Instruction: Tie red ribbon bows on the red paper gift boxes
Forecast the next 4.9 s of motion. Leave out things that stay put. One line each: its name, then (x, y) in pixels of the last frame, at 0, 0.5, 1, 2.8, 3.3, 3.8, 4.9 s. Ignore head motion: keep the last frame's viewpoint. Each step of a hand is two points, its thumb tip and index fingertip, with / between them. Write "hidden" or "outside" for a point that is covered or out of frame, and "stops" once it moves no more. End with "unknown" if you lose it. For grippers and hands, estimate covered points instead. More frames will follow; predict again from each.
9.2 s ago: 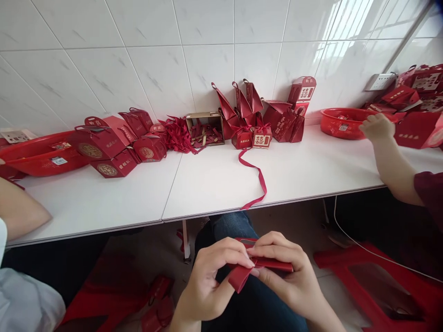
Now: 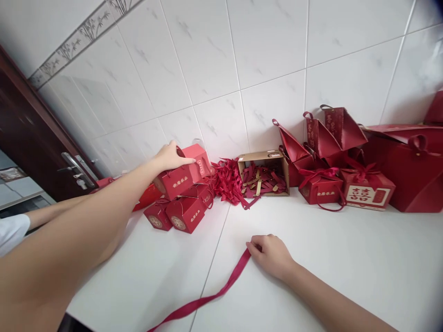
red satin ribbon: (211, 298) (215, 293) (202, 300) (197, 313) (201, 312) (212, 303) (239, 257)
bright red gift box with cord handle: (197, 161) (229, 196) (172, 253) (154, 267) (167, 253) (178, 241) (178, 241)
dark red gift box with rounded flaps: (176, 180) (215, 219) (140, 314) (128, 245) (133, 239) (138, 232) (138, 232)
left hand: (197, 161)/(180, 152) (229, 199)/(214, 190) (166, 257)/(146, 256) (138, 289)/(105, 251) unknown
right hand: (252, 244)/(262, 255) (253, 244)/(262, 255) (256, 252)/(263, 261) (251, 248)/(267, 258) (250, 251)/(263, 265) (250, 253)/(262, 266) (247, 251)/(258, 261)

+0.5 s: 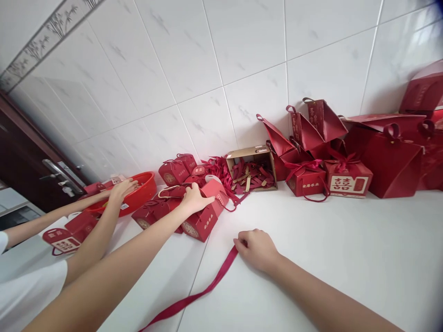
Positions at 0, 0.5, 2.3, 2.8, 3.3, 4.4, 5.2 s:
red satin ribbon: (201, 294) (186, 303) (182, 316) (186, 315) (198, 305) (224, 256) (224, 256)
bright red gift box with cord handle: (215, 196) (154, 259) (139, 275) (152, 259) (164, 245) stops
dark red gift box with rounded flaps: (201, 220) (119, 325) (111, 255) (116, 248) (120, 240) stops
left hand: (215, 199)/(200, 191) (148, 263)/(127, 265) (123, 299)/(86, 263) unknown
right hand: (239, 242)/(247, 252) (242, 250)/(248, 258) (236, 246)/(251, 254) (235, 249)/(248, 262) (236, 251)/(247, 263) (232, 249)/(243, 259) (233, 250)/(243, 258)

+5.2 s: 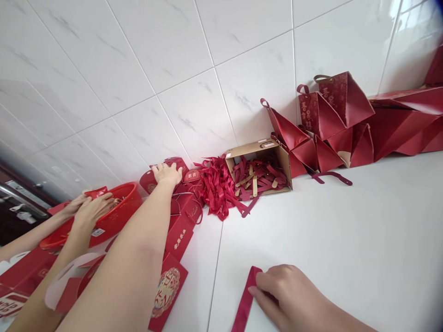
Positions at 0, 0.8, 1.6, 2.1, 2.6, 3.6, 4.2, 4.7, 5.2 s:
red gift box with petal flaps: (176, 169) (165, 160) (286, 300) (279, 280) (280, 275) (293, 304) (309, 315) (309, 330) outside
small red gift box with gold emblem: (152, 180) (135, 169) (214, 260) (224, 238) (231, 238) (247, 238) (255, 242) (244, 248) (243, 248)
left hand: (181, 168)/(174, 165) (172, 160)/(153, 166) (251, 289)/(245, 267) (236, 238)/(241, 253) (252, 237)/(243, 244) (264, 266)/(282, 266) (280, 275)/(287, 265) (275, 283)/(299, 280) (292, 290)/(301, 290)

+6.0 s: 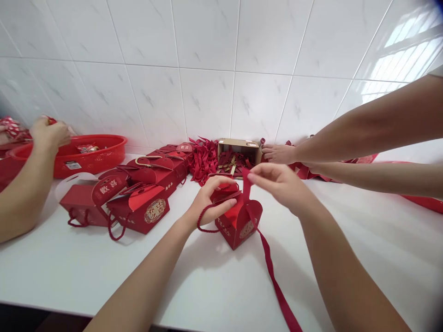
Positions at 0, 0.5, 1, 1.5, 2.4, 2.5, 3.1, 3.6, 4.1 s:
red satin ribbon: (267, 254) (302, 224) (279, 226) (261, 228) (271, 247) (271, 247) (271, 242) (272, 234) (256, 227)
red gift box with petal flaps: (239, 221) (235, 222) (236, 222) (238, 226) (253, 233) (253, 234) (245, 258) stops
left hand: (233, 202)/(235, 185) (207, 203)/(219, 183) (230, 192)/(229, 191) (228, 190)/(227, 189) (236, 198)/(233, 203) (235, 199)/(234, 203) (228, 194)/(224, 200) (239, 224)/(224, 237) (216, 216)/(195, 224)
right hand: (247, 178)/(247, 185) (298, 119)/(288, 143) unknown

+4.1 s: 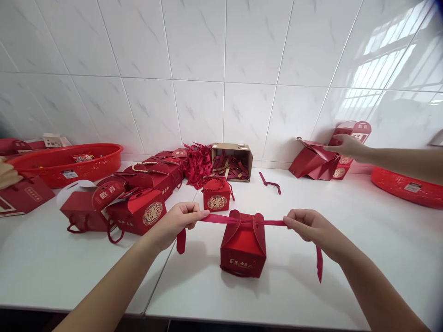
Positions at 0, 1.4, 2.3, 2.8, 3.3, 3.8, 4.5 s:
red satin ribbon: (246, 221) (242, 233) (258, 238) (264, 206) (274, 229) (265, 221) (241, 235)
left hand: (209, 212)/(191, 222) (202, 247)/(206, 245) (175, 181)/(185, 178) (227, 144)/(242, 155) (258, 179)/(228, 144) (233, 184)/(233, 162) (170, 240)/(183, 230)
right hand: (283, 220)/(294, 233) (267, 249)/(262, 254) (325, 183)/(315, 179) (281, 148)/(270, 156) (256, 174)/(243, 183) (261, 195)/(239, 193) (313, 243)/(310, 239)

